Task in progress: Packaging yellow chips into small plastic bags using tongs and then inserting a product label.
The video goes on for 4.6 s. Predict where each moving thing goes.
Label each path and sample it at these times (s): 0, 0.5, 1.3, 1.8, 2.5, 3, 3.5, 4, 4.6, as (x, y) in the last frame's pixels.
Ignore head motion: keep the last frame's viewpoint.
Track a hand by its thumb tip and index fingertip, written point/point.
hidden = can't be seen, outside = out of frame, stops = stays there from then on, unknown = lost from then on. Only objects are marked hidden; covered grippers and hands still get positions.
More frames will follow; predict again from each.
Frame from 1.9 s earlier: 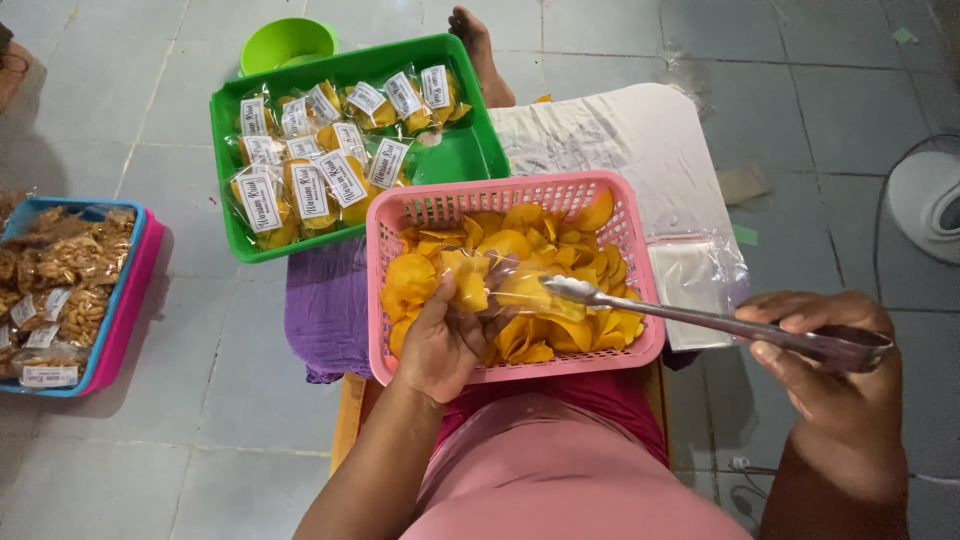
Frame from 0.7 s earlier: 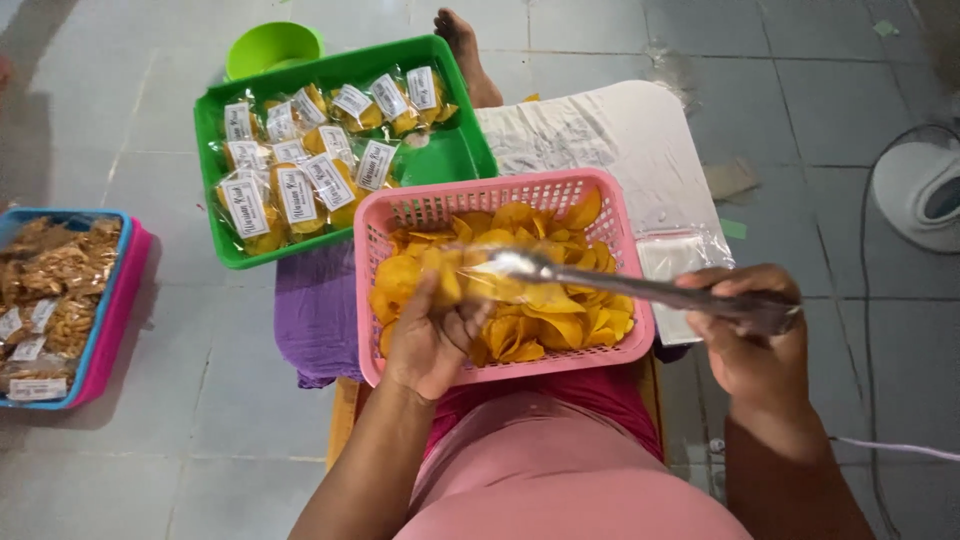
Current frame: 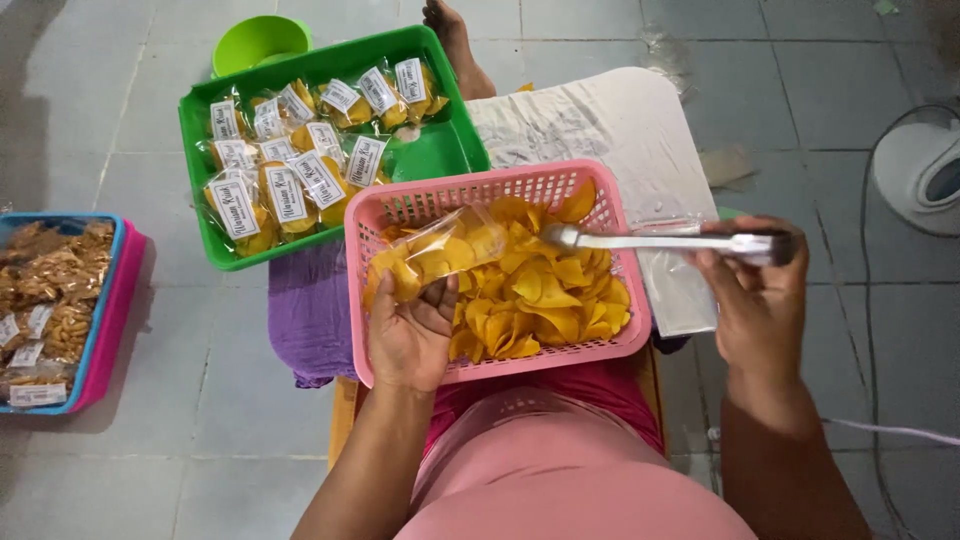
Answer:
metal tongs: (672, 241) (612, 260) (687, 236) (671, 237) (595, 254) (670, 242) (603, 244) (711, 227) (634, 232)
clear plastic bag of yellow chips: (438, 252) (445, 251) (454, 256) (453, 257) (456, 271) (452, 250) (455, 250) (455, 256) (448, 259)
left hand: (386, 272)/(417, 258) (390, 275)/(422, 256) (398, 272)/(424, 269) (406, 270)/(432, 269) (420, 272)/(446, 286) (395, 273)/(426, 258) (401, 276)/(431, 260) (402, 272)/(432, 273) (416, 271)/(429, 274)
right hand: (705, 263)/(744, 226) (626, 279)/(666, 258) (732, 253)/(775, 239) (739, 251)/(762, 226) (667, 258)/(694, 224) (711, 256)/(762, 230) (612, 265)/(645, 243) (778, 235)/(811, 220) (702, 237)/(736, 209)

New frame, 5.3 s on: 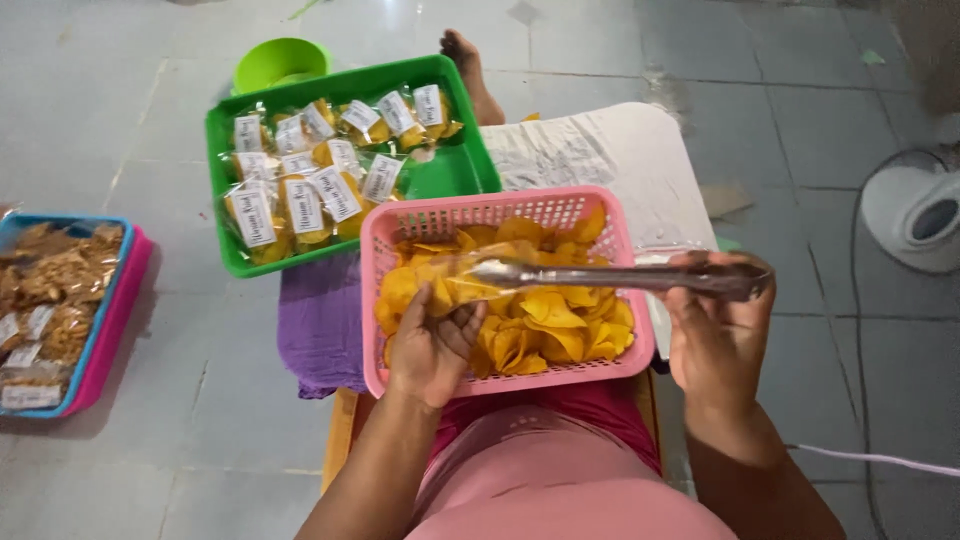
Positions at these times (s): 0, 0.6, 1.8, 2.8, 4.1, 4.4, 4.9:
metal tongs: (619, 278) (680, 251) (688, 224) (648, 282) (587, 304) stops
clear plastic bag of yellow chips: (462, 276) (465, 273) (466, 271) (472, 283) (567, 344) (547, 328) (469, 289)
left hand: (428, 287)/(441, 281) (415, 284)/(443, 278) (420, 284)/(444, 273) (435, 290)/(442, 287) (494, 362)/(500, 275) (518, 341)/(521, 303) (433, 308)/(446, 291)
right hand: (678, 296)/(717, 265) (704, 273)/(745, 241) (752, 235)/(782, 226) (707, 302)/(759, 282) (592, 312)/(598, 296) (591, 302)/(598, 289) (758, 255)/(764, 238)

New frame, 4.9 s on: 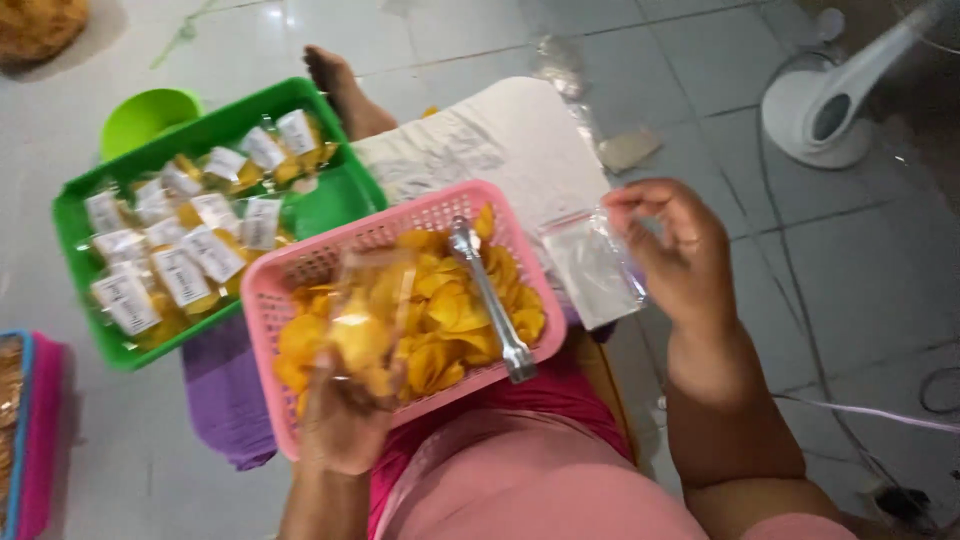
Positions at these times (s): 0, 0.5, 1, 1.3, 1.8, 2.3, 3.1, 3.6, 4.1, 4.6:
clear plastic bag of yellow chips: (367, 318) (403, 307) (470, 328) (390, 295) (386, 295) (396, 295) (414, 336) (400, 348) (406, 342) (417, 335)
white printed product label: hidden hidden hidden hidden hidden hidden (506, 285) (442, 330) (442, 325) (455, 317)
left hand: (328, 350)/(347, 326) (397, 351)/(382, 311) (450, 358)/(443, 321) (373, 337)/(366, 329) (371, 335)/(367, 322) (379, 333)/(371, 313) (398, 366)/(384, 319) (385, 374)/(371, 322) (381, 370)/(372, 321) (385, 365)/(382, 319)
right hand: (618, 219)/(620, 201) (564, 262)/(560, 255) (532, 315)/(535, 302) (577, 248)/(569, 237) (549, 263)/(542, 262) (567, 251)/(560, 236) (540, 270)/(524, 251) (469, 317)/(461, 300) (467, 309)/(476, 306) (508, 283)/(483, 301)

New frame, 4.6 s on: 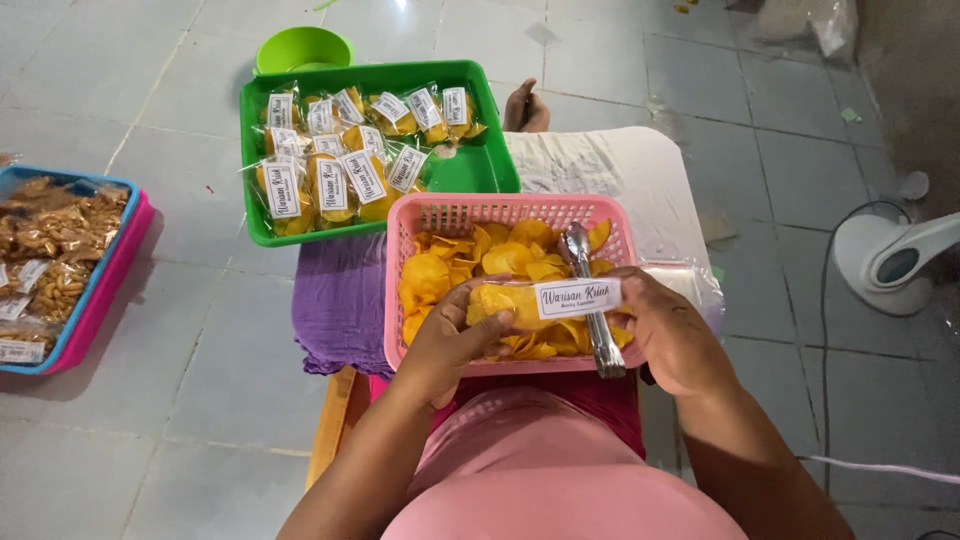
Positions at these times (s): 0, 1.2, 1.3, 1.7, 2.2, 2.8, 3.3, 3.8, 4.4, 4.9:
clear plastic bag of yellow chips: (537, 301) (537, 243) (544, 245) (563, 232) (594, 224) (596, 282) (565, 293) (564, 298) (556, 302) (545, 316)
white printed product label: (578, 297) (553, 254) (559, 255) (567, 245) (600, 237) (607, 285) (563, 307) (566, 314) (559, 319) (549, 329)
left hand: (510, 314)/(507, 278) (503, 232)/(521, 210) (509, 234)/(530, 214) (534, 253)/(530, 232) (579, 254)/(567, 225) (607, 300)/(608, 253) (559, 328)/(555, 279) (542, 302)/(540, 281) (514, 292)/(514, 291) (501, 300)/(499, 300)
right hand: (635, 284)/(602, 293) (600, 247)/(605, 246) (604, 251)/(606, 245) (609, 219)/(601, 206) (644, 225)/(645, 210) (635, 273)/(632, 261) (607, 301)/(617, 246) (597, 299)/(600, 258) (587, 289)/(594, 260) (582, 301)/(578, 294)

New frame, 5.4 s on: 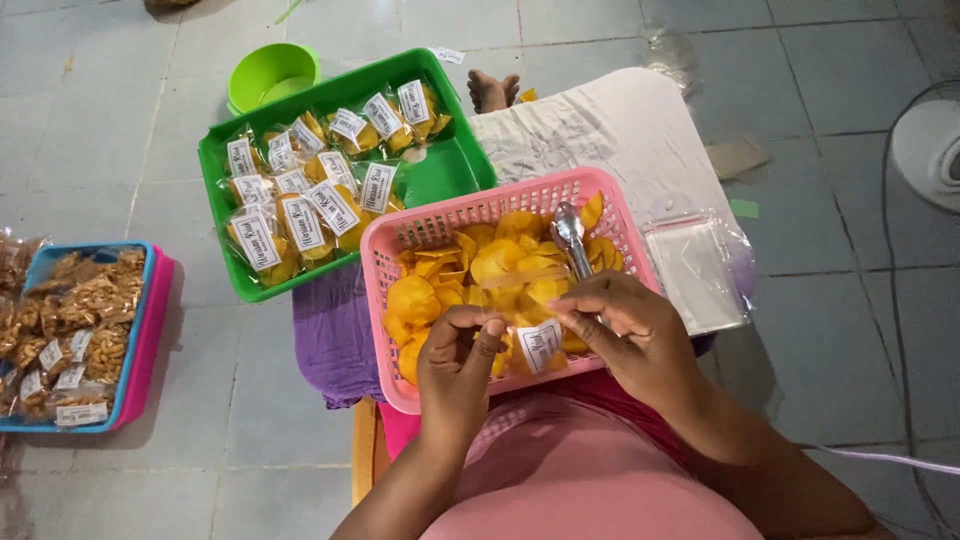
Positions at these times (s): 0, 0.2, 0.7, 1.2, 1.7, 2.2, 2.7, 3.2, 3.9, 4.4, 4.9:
clear plastic bag of yellow chips: (534, 333) (529, 328) (527, 347) (535, 336) (504, 294) (314, 145) (321, 124) stops
white printed product label: (540, 345) (534, 346) (536, 362) (541, 336) (508, 297) (309, 131) (322, 113) stops
left hand: (497, 320)/(495, 321) (496, 332)/(491, 331) (496, 354)/(478, 361) (501, 322)/(480, 291) (481, 281)/(481, 291) (278, 122)/(285, 131) (282, 122)/(266, 120) (353, 132)/(347, 108) (581, 461)/(582, 449) (658, 409)/(688, 363) (652, 407)/(677, 361)
right hand: (566, 315)/(553, 305) (559, 331)/(550, 309) (561, 342)/(553, 330) (561, 310)/(556, 298) (579, 285)/(579, 259) (718, 246)/(718, 232) (716, 228)/(714, 216) (689, 279)/(719, 251) (716, 278)/(715, 255) (716, 272)/(710, 269) (709, 275)/(723, 259)

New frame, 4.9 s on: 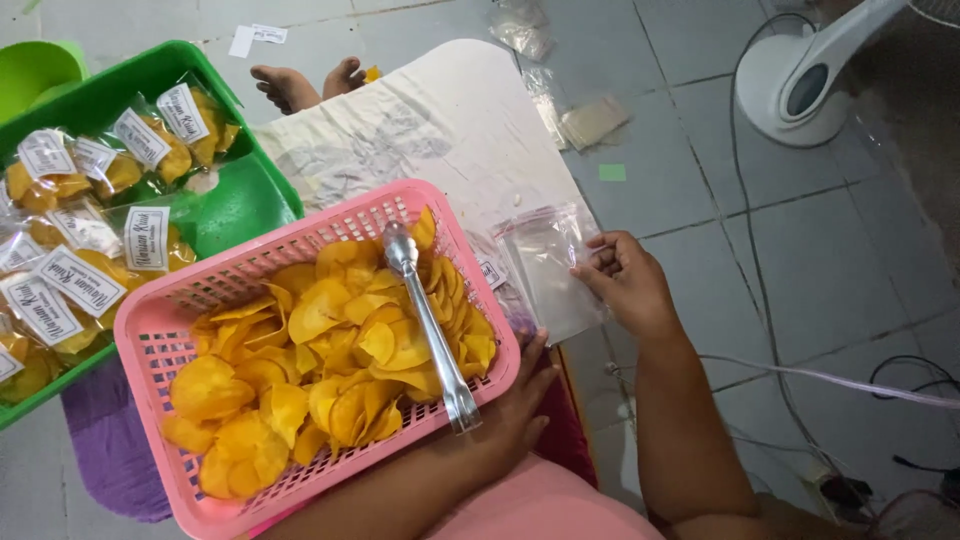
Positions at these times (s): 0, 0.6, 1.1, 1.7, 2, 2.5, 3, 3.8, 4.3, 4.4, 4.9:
empty clear plastic bag: (555, 258) (570, 263) (629, 295) (369, 375) (368, 395) (348, 427) (358, 427) (342, 402) (296, 435) (287, 438) (223, 439)
left hand: (540, 421)/(556, 369) (542, 407)/(556, 358) (549, 524)/(588, 509) (359, 382)/(348, 390) (369, 395)/(352, 402) (350, 435)/(346, 402) (348, 421)/(352, 423) (229, 452)/(193, 363) (216, 421)/(215, 362) (201, 427)/(210, 363) (122, 408)/(135, 391)
right hand: (575, 271)/(587, 250) (600, 255)/(608, 239) (638, 314)/(647, 272) (407, 417)/(383, 370) (388, 414)/(371, 373) (367, 447)/(368, 441) (416, 407)/(380, 413) (411, 399)/(370, 354) (363, 460)/(313, 462) (355, 464)/(311, 425) (411, 431)/(369, 401)

